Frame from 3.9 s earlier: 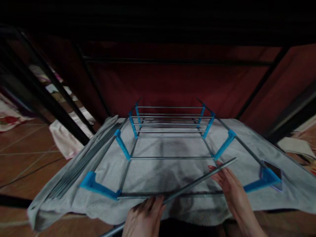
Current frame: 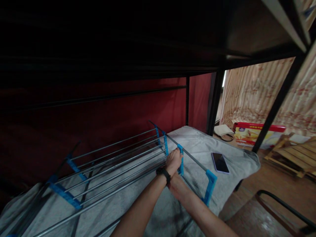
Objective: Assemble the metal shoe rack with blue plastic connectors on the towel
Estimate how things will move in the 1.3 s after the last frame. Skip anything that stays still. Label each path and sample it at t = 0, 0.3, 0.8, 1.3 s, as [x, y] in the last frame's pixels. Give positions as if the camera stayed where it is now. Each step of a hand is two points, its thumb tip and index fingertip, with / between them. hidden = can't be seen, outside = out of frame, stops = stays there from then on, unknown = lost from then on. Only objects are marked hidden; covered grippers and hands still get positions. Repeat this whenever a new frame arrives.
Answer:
right hand: [165, 161]/[161, 166] [175, 183]/[171, 184] [193, 158]/[190, 152] [188, 162]/[182, 151]

